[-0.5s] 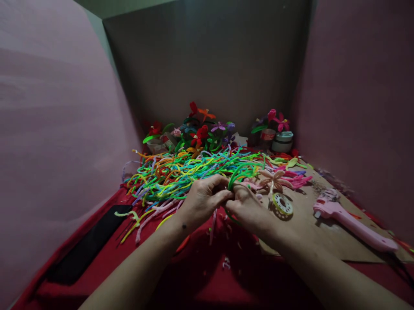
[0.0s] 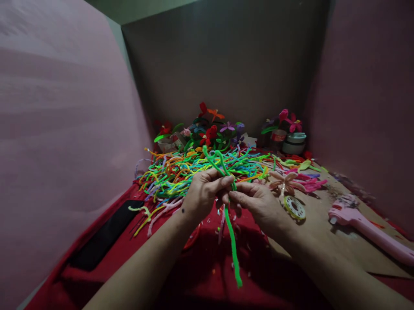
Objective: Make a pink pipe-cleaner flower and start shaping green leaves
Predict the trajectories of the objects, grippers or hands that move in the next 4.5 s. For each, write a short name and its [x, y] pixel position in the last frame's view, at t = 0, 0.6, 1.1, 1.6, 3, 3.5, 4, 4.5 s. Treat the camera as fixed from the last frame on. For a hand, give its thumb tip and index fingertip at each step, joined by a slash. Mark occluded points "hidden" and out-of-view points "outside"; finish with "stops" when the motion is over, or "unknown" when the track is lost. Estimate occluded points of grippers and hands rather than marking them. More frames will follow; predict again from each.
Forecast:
green pipe-cleaner leaf: [228, 202] [221, 206] [224, 198] [241, 188] [287, 157] [236, 187] [229, 191] [229, 192]
left hand: [234, 178]/[230, 190] [206, 161]/[200, 170] [186, 152]/[188, 161] [247, 208]/[247, 189] [252, 220]/[243, 227] [240, 186]/[240, 194] [232, 181]/[224, 189] [234, 181]/[226, 189]
right hand: [230, 194]/[227, 198] [226, 214]/[236, 226] [228, 206]/[231, 218] [242, 190]/[234, 189] [279, 156]/[283, 156] [234, 192]/[236, 194] [230, 197]/[228, 199] [229, 204]/[239, 204]

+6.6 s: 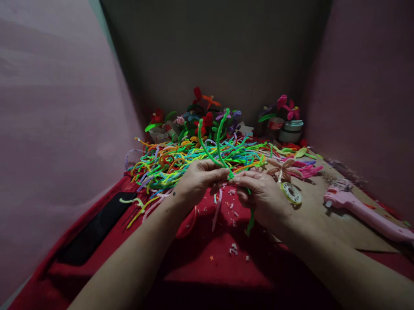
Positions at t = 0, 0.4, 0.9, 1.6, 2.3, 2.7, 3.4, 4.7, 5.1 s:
green pipe-cleaner leaf: [230, 175] [231, 173] [237, 181] [227, 188] [234, 182] [233, 178] [230, 177] [232, 197] [234, 196]
left hand: [229, 169]/[226, 180] [234, 175]/[230, 183] [230, 178]/[235, 178] [229, 191]/[220, 194] [232, 184]/[236, 180] [236, 183]/[225, 194] [230, 177]/[221, 186] [221, 176]/[214, 185] [220, 171]/[218, 178]
right hand: [233, 180]/[237, 187] [236, 180]/[243, 186] [240, 183]/[247, 187] [239, 196]/[238, 205] [237, 183]/[243, 191] [236, 186]/[241, 200] [234, 182]/[234, 197] [227, 178]/[227, 184] [221, 177]/[223, 192]

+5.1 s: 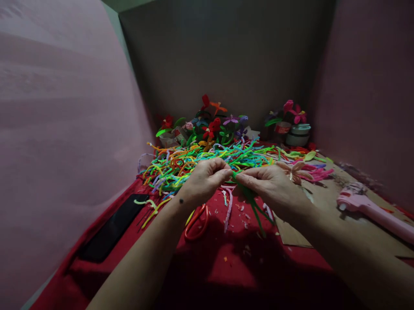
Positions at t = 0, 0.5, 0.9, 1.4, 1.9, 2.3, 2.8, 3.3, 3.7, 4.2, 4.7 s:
green pipe-cleaner leaf: [248, 196] [247, 196] [245, 195] [242, 197] [240, 191] [237, 183] [232, 175] [230, 171] [228, 167] [227, 166] [242, 183]
left hand: [233, 172]/[231, 179] [237, 171]/[234, 178] [234, 168]/[233, 175] [234, 168]/[234, 176] [243, 172]/[230, 185] [240, 170]/[227, 180] [239, 169]/[232, 181] [236, 167]/[227, 178] [245, 177]/[239, 184] [242, 173]/[236, 181] [243, 184]/[248, 182]
right hand: [234, 178]/[236, 192] [234, 178]/[235, 187] [232, 181]/[233, 191] [232, 190]/[232, 198] [235, 190]/[233, 196] [233, 191]/[231, 196] [234, 188]/[234, 194] [235, 185]/[235, 193] [237, 184]/[240, 193] [239, 184]/[242, 192] [240, 187]/[246, 197]

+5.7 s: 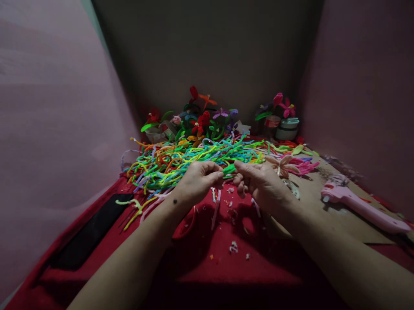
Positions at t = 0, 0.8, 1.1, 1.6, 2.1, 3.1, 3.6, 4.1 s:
green pipe-cleaner leaf: [230, 170] [230, 175] [237, 176] [229, 173] [230, 176] [228, 176] [213, 159] [220, 172]
left hand: [225, 175]/[226, 179] [223, 178]/[228, 184] [226, 177]/[231, 181] [225, 171]/[228, 173] [219, 182]/[226, 184] [226, 174]/[228, 173] [231, 171]/[225, 181] [225, 165]/[222, 168]
right hand: [236, 162]/[237, 174] [234, 174]/[230, 179] [236, 173]/[237, 175] [232, 177]/[230, 182] [232, 174]/[235, 180] [229, 179]/[230, 187] [226, 180]/[229, 189] [223, 185]/[230, 198]

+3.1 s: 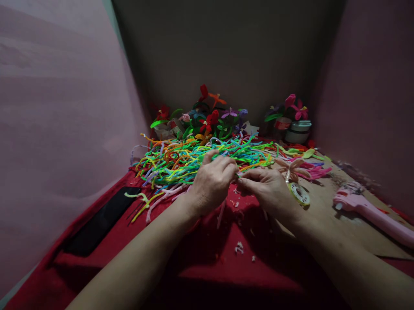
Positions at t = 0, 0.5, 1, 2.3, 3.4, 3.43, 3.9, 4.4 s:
green pipe-cleaner leaf: [237, 176] [223, 157] [229, 171] [222, 179] [265, 140] [264, 140] hidden hidden
left hand: [234, 174]/[237, 173] [240, 170]/[233, 180] [234, 164]/[231, 168] [199, 141]/[198, 148] [226, 179]/[221, 187] [225, 180]/[222, 187] [212, 166]/[214, 170] [222, 162]/[223, 158]
right hand: [238, 178]/[238, 187] [235, 180]/[237, 189] [232, 184]/[238, 198] [227, 196]/[234, 208] [268, 154]/[265, 148] [268, 154]/[265, 148] [257, 164]/[253, 165] [241, 155]/[235, 154]

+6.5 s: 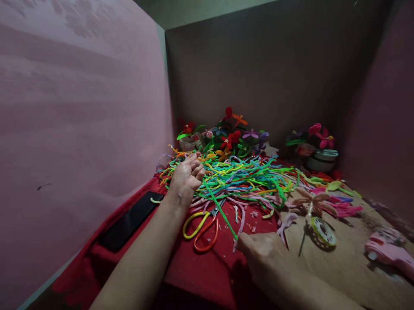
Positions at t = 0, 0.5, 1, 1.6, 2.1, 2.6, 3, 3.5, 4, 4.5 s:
green pipe cleaner: [215, 202] [211, 207] [210, 230] [227, 215] [221, 211] [216, 208] [264, 231] [264, 236] [247, 220] [261, 237]
green pipe cleaner: hidden hidden hidden [205, 160] [217, 175] [231, 182] [249, 191] [248, 214] [242, 213] [252, 217]
left hand: [198, 154]/[198, 154] [191, 153]/[192, 154] [191, 167]/[190, 169] [197, 169]/[196, 172] unknown
right hand: [255, 250]/[244, 254] [240, 256]/[237, 261] [227, 172]/[229, 177] [208, 162]/[210, 166] [238, 179]/[236, 184] unknown

